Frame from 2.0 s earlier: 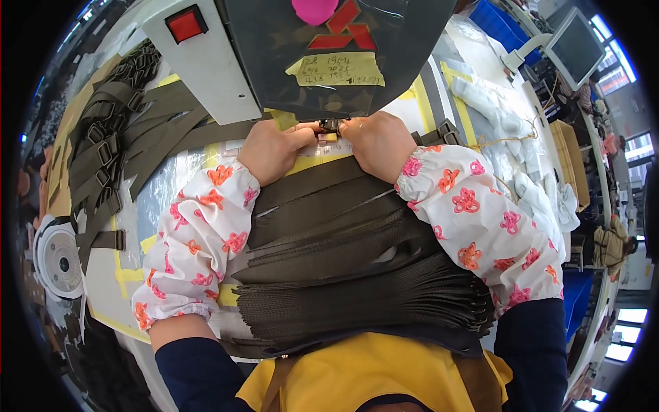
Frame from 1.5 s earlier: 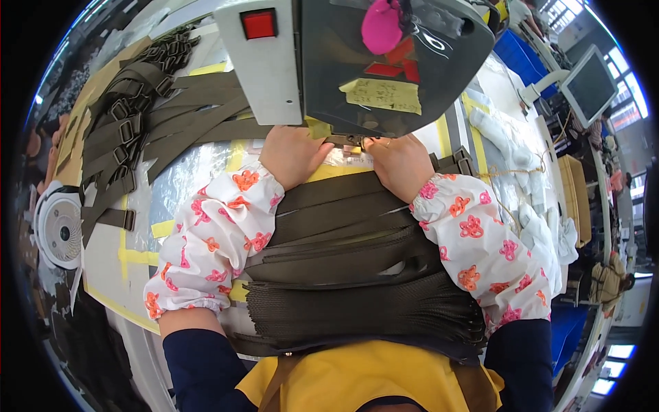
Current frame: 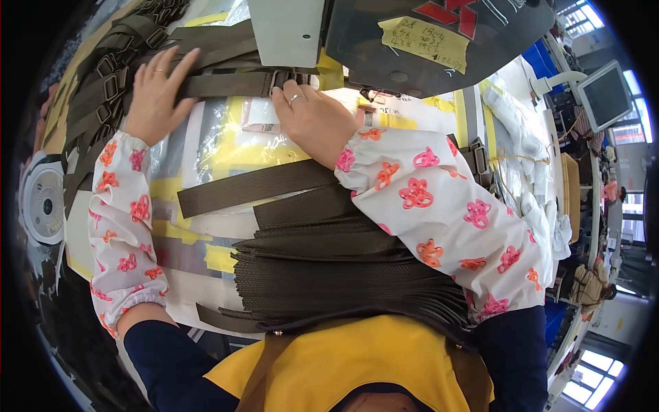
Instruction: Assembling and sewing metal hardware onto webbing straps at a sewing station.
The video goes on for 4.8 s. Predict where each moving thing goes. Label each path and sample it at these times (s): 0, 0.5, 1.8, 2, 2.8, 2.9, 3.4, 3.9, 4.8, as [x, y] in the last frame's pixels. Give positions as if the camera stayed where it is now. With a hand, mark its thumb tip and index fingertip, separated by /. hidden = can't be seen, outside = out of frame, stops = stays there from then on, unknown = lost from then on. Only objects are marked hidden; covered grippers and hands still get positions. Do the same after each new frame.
olive webbing strap with metal buckle: [224, 84] [204, 80] stops
olive webbing strap with metal buckle: [293, 177] [317, 167] [319, 148] [245, 142] [276, 91] [265, 86] [301, 96] [303, 89] [281, 109]
left hand: [185, 89]/[198, 51] [272, 103]/[280, 70] [357, 134]/[347, 140] [358, 126]/[351, 123] [358, 113]/[350, 121] [358, 112]/[346, 118] [358, 131]/[361, 119] [355, 127]/[364, 115] [357, 147]/[360, 134]
right hand: [295, 118]/[284, 101] [431, 158]/[426, 134] [362, 164]/[363, 116] [368, 172]/[368, 124] [363, 135]/[382, 97] [363, 127]/[384, 94] [375, 117]/[376, 85] [373, 117]/[373, 86] [382, 137]/[372, 103]

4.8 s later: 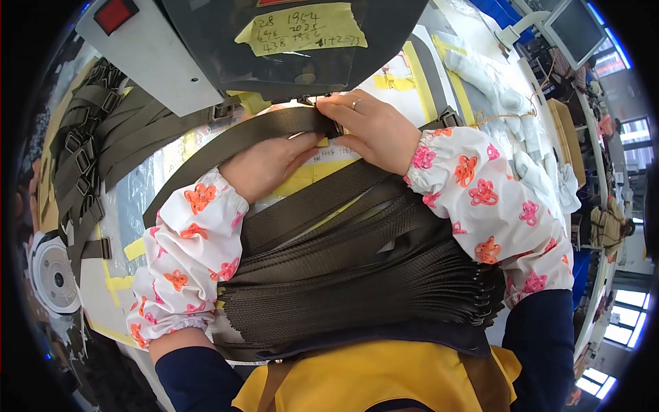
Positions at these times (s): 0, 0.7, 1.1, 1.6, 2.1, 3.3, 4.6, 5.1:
olive webbing strap with metal buckle: [235, 139] [227, 135] [219, 145] [223, 143] [219, 140] [205, 124] [196, 135] [194, 128]
left hand: [316, 155]/[318, 141] [303, 163]/[315, 142] [292, 149]/[309, 132] [308, 148]/[317, 132] [299, 138]/[307, 127] [284, 122]/[297, 109] [287, 127]/[300, 120] [274, 126]/[285, 115]
right hand: [342, 137]/[320, 106] [339, 137]/[324, 124] [354, 140]/[332, 126] [352, 137]/[343, 128] [353, 135]/[344, 125] [348, 122]/[343, 113] [345, 132]/[341, 124] [343, 121]/[338, 114]

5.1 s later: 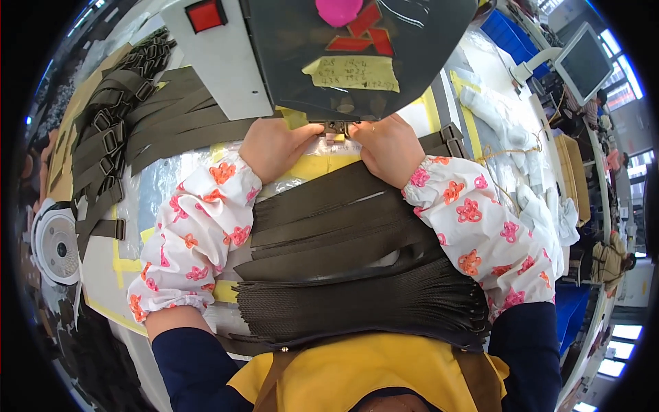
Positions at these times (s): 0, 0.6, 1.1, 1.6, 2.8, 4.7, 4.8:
olive webbing strap with metal buckle: [229, 131] [274, 148] [258, 152] [204, 132] [183, 119] stops
olive webbing strap with metal buckle: [345, 182] [345, 182] [345, 182] [345, 182] [250, 136] [280, 136] [282, 135]
left hand: [301, 142]/[312, 132] [256, 166]/[279, 134] [227, 149]/[240, 139] [148, 126]/[172, 89] [278, 193]/[276, 187] [323, 163]/[348, 144] [324, 163]/[350, 145]
right hand: [364, 145]/[360, 138] [367, 156]/[365, 148] [351, 156]/[353, 152] [365, 177]/[350, 161] [352, 167]/[351, 134] [367, 134]/[356, 112] [367, 134]/[356, 112]

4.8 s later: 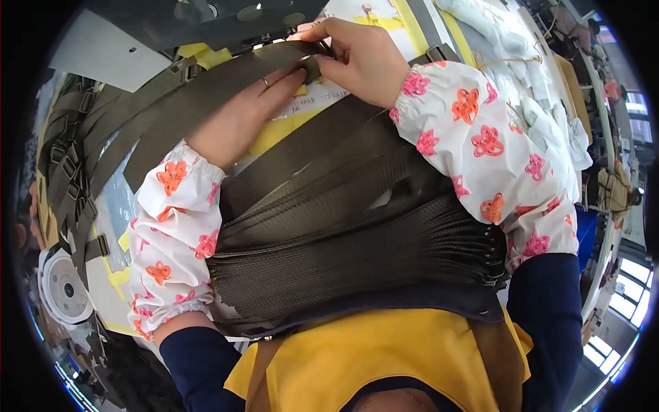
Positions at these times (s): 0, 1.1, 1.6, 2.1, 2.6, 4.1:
olive webbing strap with metal buckle: [209, 89] [184, 95] [188, 117] [187, 120] [191, 118] [180, 105]
left hand: [276, 104]/[300, 75] [280, 106]/[281, 93] [269, 100]/[282, 83] [274, 102]/[291, 83] [271, 99]/[281, 81] [268, 85]/[273, 74]
right hand: [319, 57]/[299, 36] [313, 86]/[296, 69] [319, 90]/[303, 77] [335, 86]/[315, 73] [332, 87]/[319, 75] [330, 78]/[319, 66]

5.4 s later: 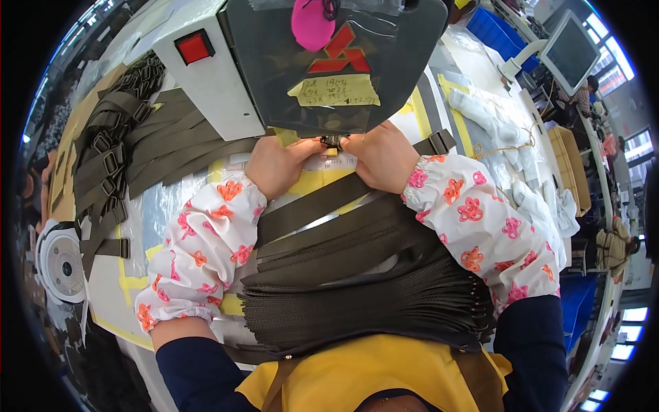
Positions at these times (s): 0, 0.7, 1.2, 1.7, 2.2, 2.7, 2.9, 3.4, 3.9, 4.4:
olive webbing strap with metal buckle: [237, 147] [255, 147] [264, 164] stops
bunch of olive buckled straps: [180, 132] [179, 126] [193, 149] [204, 147] [187, 126] [186, 122] [170, 136] [102, 232] [104, 230] [110, 230]
metal thread snips: hidden hidden hidden [488, 181] [396, 172] [316, 143] [314, 153] [357, 159] [476, 157] hidden
left hand: [305, 154]/[321, 146] [223, 151]/[214, 92] [215, 153]/[228, 123] [210, 160]/[215, 115] [192, 128]/[197, 109] [176, 139]/[184, 119] [164, 150]/[170, 129] [86, 242]/[88, 222] [112, 217]/[100, 211] [99, 213]/[88, 238]
right hand: [362, 160]/[356, 150] [367, 163]/[352, 146] [449, 169]/[437, 153] [500, 198]/[496, 180] [399, 179]/[403, 158] [328, 157]/[339, 141] [330, 161]/[339, 149] [375, 167]/[367, 141] [474, 152]/[473, 139] [369, 179]/[359, 160]

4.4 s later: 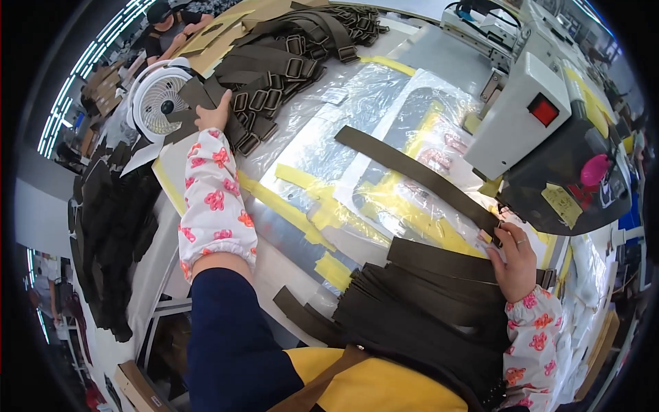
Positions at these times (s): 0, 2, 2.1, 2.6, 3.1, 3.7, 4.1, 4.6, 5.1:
olive webbing strap with metal buckle: [424, 177] [384, 136] stops
olive webbing strap with metal buckle: [463, 267] [463, 267] [463, 267] [480, 240] [444, 174] [439, 163] [438, 176] [448, 175] [450, 178]
bunch of olive buckled straps: [227, 111] [244, 96] stops
left hand: [230, 91]/[199, 101] [351, 123]/[384, 114] [374, 165]/[401, 151] [412, 220]/[407, 215] [449, 242]/[441, 241] [477, 208]/[471, 207] [475, 217]/[480, 211] [466, 222]/[488, 218] [464, 224]/[488, 218]
right hand: [493, 251]/[499, 232] [487, 241]/[489, 228] [530, 265]/[532, 247] [543, 277]/[547, 249] [488, 243]/[501, 217] [484, 232]/[504, 217] [494, 226]/[504, 201] [497, 229]/[504, 203] [502, 224]/[508, 213]

